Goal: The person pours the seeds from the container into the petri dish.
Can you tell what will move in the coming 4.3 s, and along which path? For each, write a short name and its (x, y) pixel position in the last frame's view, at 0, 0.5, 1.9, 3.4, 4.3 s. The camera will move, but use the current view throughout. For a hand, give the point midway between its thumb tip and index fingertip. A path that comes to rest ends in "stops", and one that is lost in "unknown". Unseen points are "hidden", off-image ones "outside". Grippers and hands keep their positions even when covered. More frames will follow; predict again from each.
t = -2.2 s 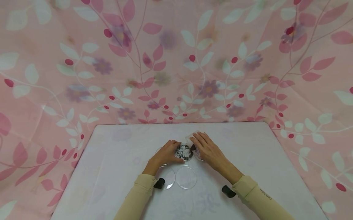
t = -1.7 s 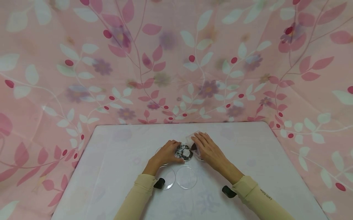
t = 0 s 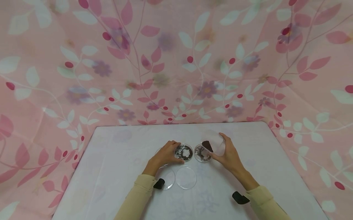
clear plastic seed container: (212, 144) (223, 145) (228, 152) stops
right hand: (214, 145) (226, 146) (232, 152) (232, 150) (190, 168)

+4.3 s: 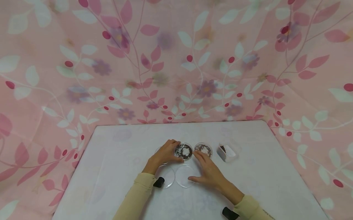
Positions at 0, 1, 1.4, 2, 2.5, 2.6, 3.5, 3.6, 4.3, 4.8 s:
clear petri dish lid: (185, 176) (185, 176) (186, 176) (188, 173) (193, 158) (195, 156) (201, 148) (201, 148) (198, 147) (196, 148)
right hand: (190, 166) (183, 177) (183, 177) (185, 174) (191, 159) (192, 156) (196, 146) (196, 146) (193, 146) (191, 147)

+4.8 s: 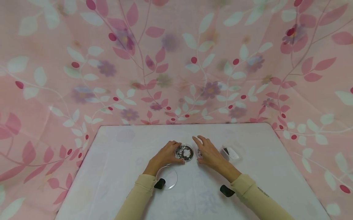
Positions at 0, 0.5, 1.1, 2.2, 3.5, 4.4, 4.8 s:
clear petri dish lid: (199, 149) (195, 150) (192, 149) (187, 151) (186, 154) stops
right hand: (194, 149) (191, 149) (188, 149) (181, 153) (179, 157) stops

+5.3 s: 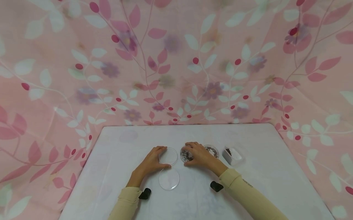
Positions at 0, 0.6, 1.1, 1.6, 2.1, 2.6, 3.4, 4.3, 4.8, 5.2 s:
clear plastic seed container: (233, 154) (233, 154) (233, 154) (233, 154) (233, 154) (234, 153) (234, 153) (228, 145) (213, 140) (199, 139)
right hand: (182, 158) (183, 155) (205, 142) (235, 144) (238, 153) (237, 154) (237, 154) (228, 145) (212, 141) (198, 139)

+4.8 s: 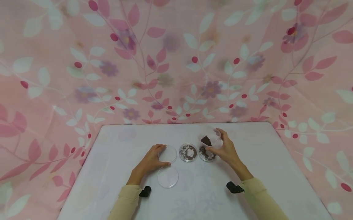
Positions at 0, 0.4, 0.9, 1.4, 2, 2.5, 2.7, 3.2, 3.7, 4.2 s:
clear plastic seed container: (211, 138) (197, 138) (185, 140) (178, 143) (174, 145) stops
right hand: (211, 139) (197, 138) (184, 140) (178, 144) (175, 146) stops

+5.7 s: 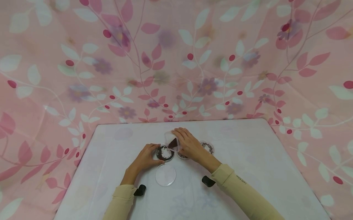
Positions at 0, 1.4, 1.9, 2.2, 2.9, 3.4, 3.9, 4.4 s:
clear plastic seed container: (173, 141) (188, 137) (206, 136) (218, 138) (228, 146) (228, 148) stops
right hand: (175, 141) (188, 138) (208, 137) (220, 139) (231, 146) (230, 150) stops

